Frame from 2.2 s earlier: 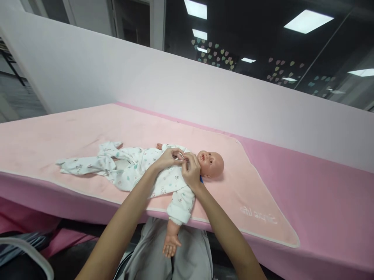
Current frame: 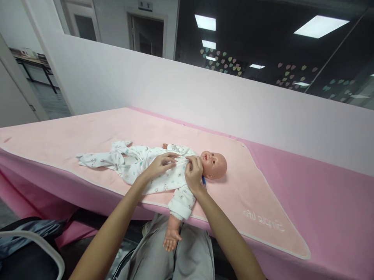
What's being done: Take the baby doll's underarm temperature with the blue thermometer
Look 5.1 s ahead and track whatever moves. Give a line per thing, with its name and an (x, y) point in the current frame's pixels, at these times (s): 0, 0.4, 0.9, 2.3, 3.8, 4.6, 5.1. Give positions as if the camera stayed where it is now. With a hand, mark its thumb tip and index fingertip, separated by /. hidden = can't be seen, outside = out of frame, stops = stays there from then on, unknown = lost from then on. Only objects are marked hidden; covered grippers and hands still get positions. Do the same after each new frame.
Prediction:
blue-tipped thermometer: (205, 182) (205, 182) (205, 182) (205, 182) (205, 182) (205, 182) (206, 190)
left hand: (178, 164)/(179, 166) (175, 160)/(178, 160) (170, 162)/(175, 164) (176, 165)/(177, 165) (160, 171)/(160, 169) (161, 166)/(159, 168) (192, 156)/(194, 154)
right hand: (192, 163)/(185, 160) (185, 162)/(181, 159) (178, 164)/(179, 163) (178, 165)/(178, 167) (180, 164)/(180, 167) (186, 163)/(182, 162) (212, 201)/(212, 199)

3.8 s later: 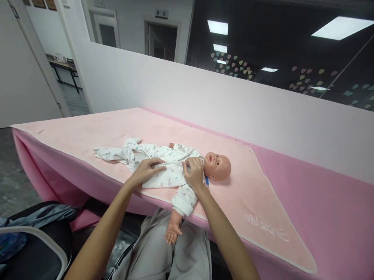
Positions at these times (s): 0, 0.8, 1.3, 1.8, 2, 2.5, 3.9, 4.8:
blue-tipped thermometer: (208, 184) (208, 184) (209, 191) (217, 168) (198, 155) hidden hidden hidden
left hand: (166, 167)/(166, 165) (167, 163)/(165, 165) (197, 156)/(199, 154) (192, 146)/(191, 144) (191, 146)/(191, 144) (185, 143)/(184, 141) (192, 151)/(185, 154) (192, 151)/(185, 154)
right hand: (185, 162)/(184, 165) (190, 162)/(187, 160) (213, 201)/(214, 199) (228, 175)/(227, 178) (204, 154)/(202, 156) (195, 159)/(193, 161) (228, 156)/(221, 158) (233, 156)/(225, 158)

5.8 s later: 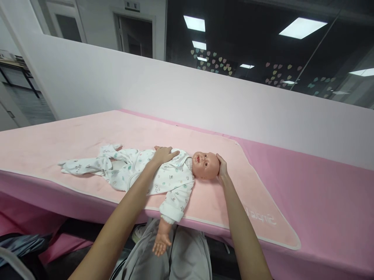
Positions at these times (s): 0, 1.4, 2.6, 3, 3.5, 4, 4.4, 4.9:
blue-tipped thermometer: hidden hidden hidden hidden (193, 147) (181, 144) stops
left hand: (180, 152)/(171, 156) (179, 152)/(172, 155) (174, 147)/(173, 145) (174, 146)/(172, 146) (175, 147)/(176, 145) (174, 148)/(173, 144) stops
right hand: (217, 153)/(210, 155) (215, 153)/(204, 155) (179, 155)/(177, 152) unknown

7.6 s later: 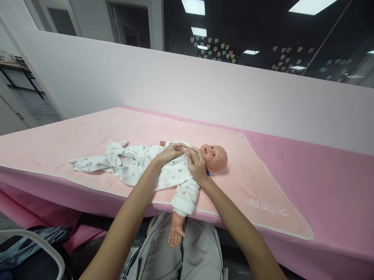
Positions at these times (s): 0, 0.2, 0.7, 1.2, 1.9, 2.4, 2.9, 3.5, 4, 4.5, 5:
left hand: (187, 153)/(189, 150) (187, 152)/(189, 149) (188, 158)/(192, 152) (187, 157)/(190, 153) (187, 157)/(191, 154) (189, 154)/(192, 151) (187, 154)/(191, 150) (188, 153)/(191, 149) (188, 154)/(191, 149) (178, 149)/(181, 152) (176, 161)/(175, 158)
right hand: (190, 155)/(185, 150) (191, 156)/(184, 151) (191, 156)/(184, 151) (191, 155)/(185, 151) (193, 157)/(184, 152) (189, 158)/(184, 153) (190, 160)/(182, 153) (190, 156)/(184, 150) (191, 156)/(185, 151) (181, 160)/(177, 155) (177, 160)/(176, 161)

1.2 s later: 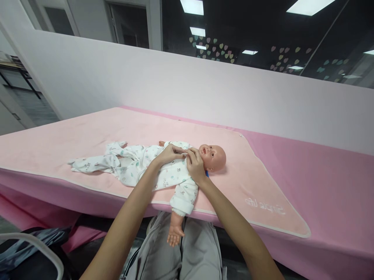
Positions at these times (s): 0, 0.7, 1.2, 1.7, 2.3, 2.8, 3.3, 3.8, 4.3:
left hand: (186, 157)/(189, 153) (185, 157)/(190, 154) (187, 154)/(191, 151) (186, 154)/(190, 150) (186, 153)/(189, 149) (186, 154)/(189, 149) (177, 149)/(180, 152) (174, 161)/(173, 158) (171, 163)/(173, 160)
right hand: (190, 155)/(184, 151) (191, 157)/(183, 152) (188, 157)/(182, 153) (189, 160)/(181, 153) (189, 156)/(182, 150) (189, 156)/(183, 151) (180, 160)/(176, 155) (176, 160)/(175, 161) (175, 160)/(175, 161)

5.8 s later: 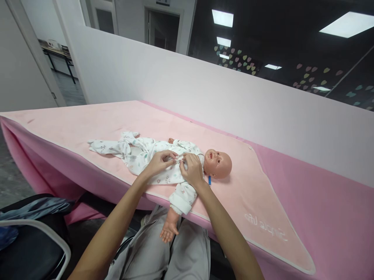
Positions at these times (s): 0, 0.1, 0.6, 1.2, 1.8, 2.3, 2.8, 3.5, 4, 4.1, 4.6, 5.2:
left hand: (176, 161)/(177, 161) (176, 161)/(177, 160) (177, 161)/(180, 160) (176, 163)/(178, 163) (174, 164)/(178, 163) (173, 158)/(176, 158) (162, 162)/(165, 158) (161, 161)/(164, 161) (161, 162)/(164, 162) (162, 162)/(164, 162) (163, 164)/(167, 161) (164, 166)/(166, 164)
right hand: (182, 161)/(181, 161) (182, 161)/(181, 161) (182, 160)/(180, 161) (181, 160)/(180, 161) (182, 161)/(181, 162) (178, 163)/(178, 158) (180, 160)/(179, 160) (184, 161)/(178, 161) (180, 159)/(179, 161) (179, 160)/(178, 161) (164, 162)/(163, 161) (166, 166)/(164, 163)

